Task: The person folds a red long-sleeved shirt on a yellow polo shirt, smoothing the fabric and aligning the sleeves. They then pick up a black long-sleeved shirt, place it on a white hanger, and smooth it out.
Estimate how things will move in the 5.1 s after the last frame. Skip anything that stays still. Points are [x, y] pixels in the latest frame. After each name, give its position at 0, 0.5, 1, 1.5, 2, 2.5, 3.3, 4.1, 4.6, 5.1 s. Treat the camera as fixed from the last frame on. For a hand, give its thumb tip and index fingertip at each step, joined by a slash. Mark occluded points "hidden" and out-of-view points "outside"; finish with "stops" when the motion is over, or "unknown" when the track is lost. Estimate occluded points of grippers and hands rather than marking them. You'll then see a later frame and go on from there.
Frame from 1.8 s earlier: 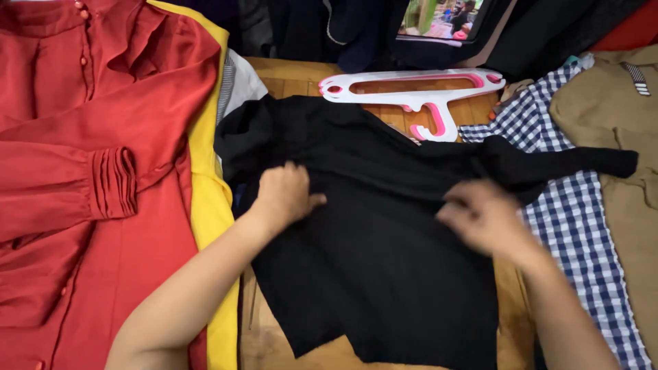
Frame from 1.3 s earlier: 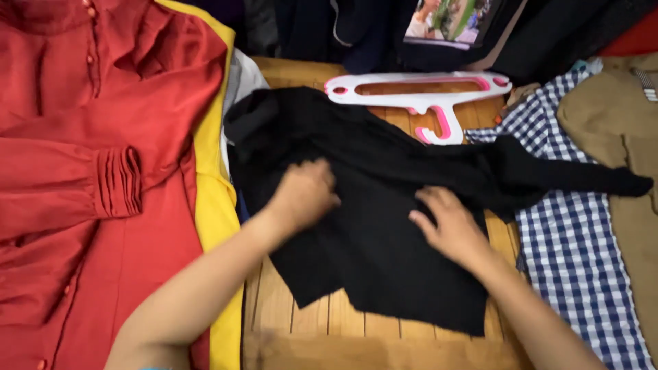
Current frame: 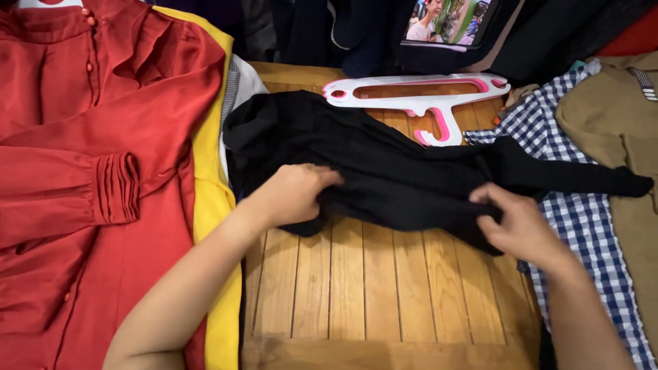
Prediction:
black long-sleeved shirt: [380, 180] [374, 198] [376, 199] [378, 196] [376, 196] [382, 208] [387, 222] [385, 224] [385, 226] [388, 238]
left hand: [309, 201]/[340, 184] [351, 257]/[352, 261] [379, 277]/[363, 278] [387, 269]/[381, 273] [387, 274]/[373, 281] [323, 156]/[332, 146] [339, 198]/[349, 193] [359, 204]/[378, 188] [365, 208]/[373, 195] [384, 224]/[388, 206]
right hand: [487, 218]/[471, 202] [431, 271]/[419, 246] [393, 269]/[385, 261] [390, 266]/[403, 265] [395, 290]/[383, 287] [403, 342]/[398, 341] [493, 221]/[467, 203] [419, 229]/[414, 188] [428, 220]/[418, 186] [423, 199]/[425, 176]

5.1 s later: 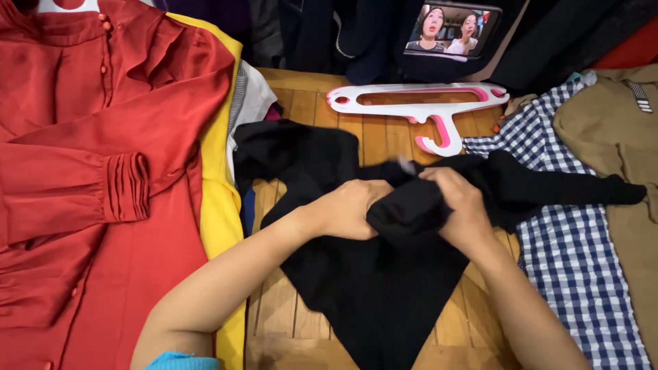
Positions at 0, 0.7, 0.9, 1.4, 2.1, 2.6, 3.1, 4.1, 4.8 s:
black long-sleeved shirt: [386, 242] [384, 252] [387, 232] [387, 232] [385, 230] [383, 232] [378, 243] [368, 229] [384, 194]
white plastic hanger: [423, 109] [423, 109] [423, 109] [420, 111] [420, 123] [380, 142] [358, 213] [386, 265] [393, 222]
left hand: [382, 228]/[386, 210] [367, 250]/[359, 229] [333, 170]/[343, 157] [335, 189]/[351, 169] [333, 184]/[348, 170] [335, 186]/[350, 167] [342, 183]/[352, 167] [345, 191]/[346, 184] [360, 203]/[371, 169]
right hand: [420, 203]/[422, 182] [443, 236]/[424, 197] [446, 207]/[442, 169] [440, 161]/[442, 146] [439, 171]/[446, 163] [417, 170]/[432, 179] [402, 202]/[389, 195] [403, 282]/[392, 245] [404, 236]/[418, 184]

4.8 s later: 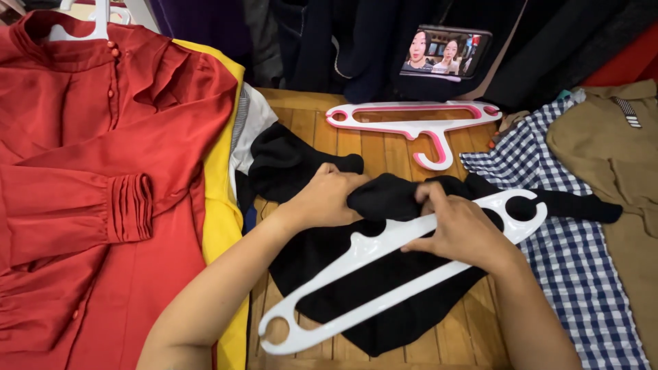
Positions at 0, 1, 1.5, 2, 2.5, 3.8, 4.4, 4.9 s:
black long-sleeved shirt: [386, 211] [392, 239] [394, 222] [397, 244] [387, 226] [389, 248] stops
white plastic hanger: [396, 238] [453, 195] [465, 193] [426, 176] [404, 149] [393, 161] [390, 163] [383, 156]
left hand: [362, 219]/[372, 186] [312, 158]/[317, 156] [323, 213]/[337, 201] [405, 244]/[396, 233] [337, 157]/[313, 179] [341, 170]/[327, 160] [330, 168]/[331, 152] [325, 164]/[324, 150]
right hand: [407, 252]/[419, 200] [469, 205]/[481, 166] [475, 189]/[488, 156] [456, 191]/[450, 160] [508, 176]/[502, 161] [352, 335]/[376, 335] [456, 183]/[454, 160] [466, 174]/[468, 155]

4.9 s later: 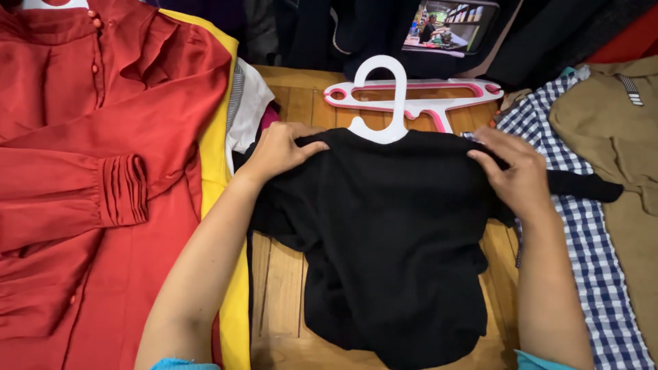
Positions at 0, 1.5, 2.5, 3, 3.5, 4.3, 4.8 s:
black long-sleeved shirt: [396, 231] [409, 230] [405, 247] [404, 250] [404, 250] [398, 225] [397, 225]
white plastic hanger: [386, 137] [478, 144] [408, 168] [418, 169] [409, 172] [374, 123] [373, 115]
left hand: [326, 145]/[324, 131] [340, 173]/[333, 168] [356, 159]/[366, 149] [323, 147]/[320, 145] [348, 178]/[332, 166] [313, 140]/[290, 134] [309, 141]/[288, 137]
right hand: [471, 154]/[474, 134] [524, 122]/[521, 133] [425, 129]/[428, 137] [446, 135]/[452, 140] [419, 138]/[425, 146] [533, 184]/[534, 163] unknown

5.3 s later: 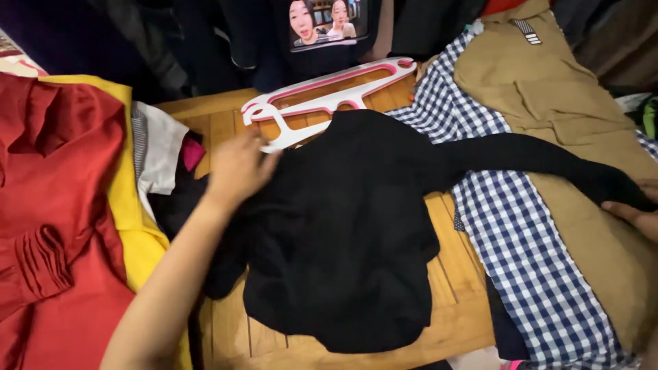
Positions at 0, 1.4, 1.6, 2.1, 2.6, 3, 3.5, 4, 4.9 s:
black long-sleeved shirt: [344, 226] [339, 225] [334, 227] [334, 230] [337, 213] [347, 202] [280, 235] [283, 230] [360, 198]
white plastic hanger: [303, 134] [287, 141] [291, 139] [305, 138] [367, 120] [373, 111] [314, 128] stops
left hand: [282, 151]/[271, 148] [319, 167]/[324, 146] [231, 184]/[218, 160] [215, 182]/[210, 173] [228, 211]/[222, 211] [217, 251]/[211, 229] [81, 156]/[63, 129] [162, 158]/[146, 124] [278, 189]/[282, 153]
right hand: [608, 201]/[627, 185] [633, 180]/outside [510, 174]/[517, 152] [317, 149]/[311, 118] [377, 131]/[388, 112] [384, 122]/[400, 106] [173, 181]/[134, 122] [189, 102]/[183, 84] [468, 148]/[494, 143]

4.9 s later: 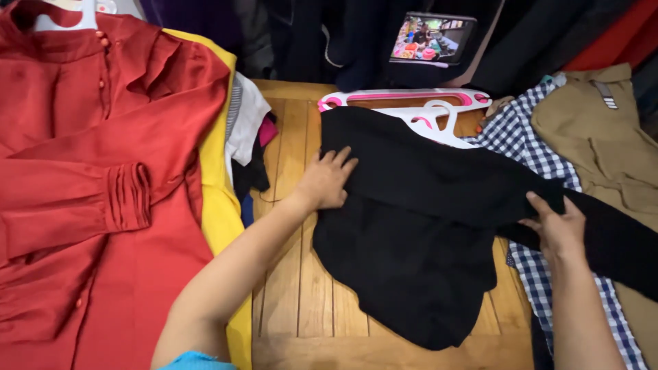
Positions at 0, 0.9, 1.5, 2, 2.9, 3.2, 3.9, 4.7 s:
black long-sleeved shirt: [416, 216] [412, 216] [412, 196] [404, 206] [395, 224] [412, 208] [389, 231] [387, 230]
white plastic hanger: [440, 137] [440, 137] [440, 137] [440, 137] [440, 137] [440, 137] [399, 170] [404, 167]
left hand: [341, 188]/[353, 156] [337, 195]/[330, 201] [289, 134]/[284, 147] [290, 176]/[289, 178] [290, 197]/[275, 204] [262, 187]/[274, 174] [291, 194]/[268, 175] [298, 207]/[270, 193]
right hand: [534, 193]/[558, 194] [481, 234]/[487, 235] [547, 194]/[556, 194] [520, 245]/[532, 261] [505, 259]/[510, 268] [599, 269]/[608, 241] [482, 215]/[503, 189] [454, 193]/[469, 188]

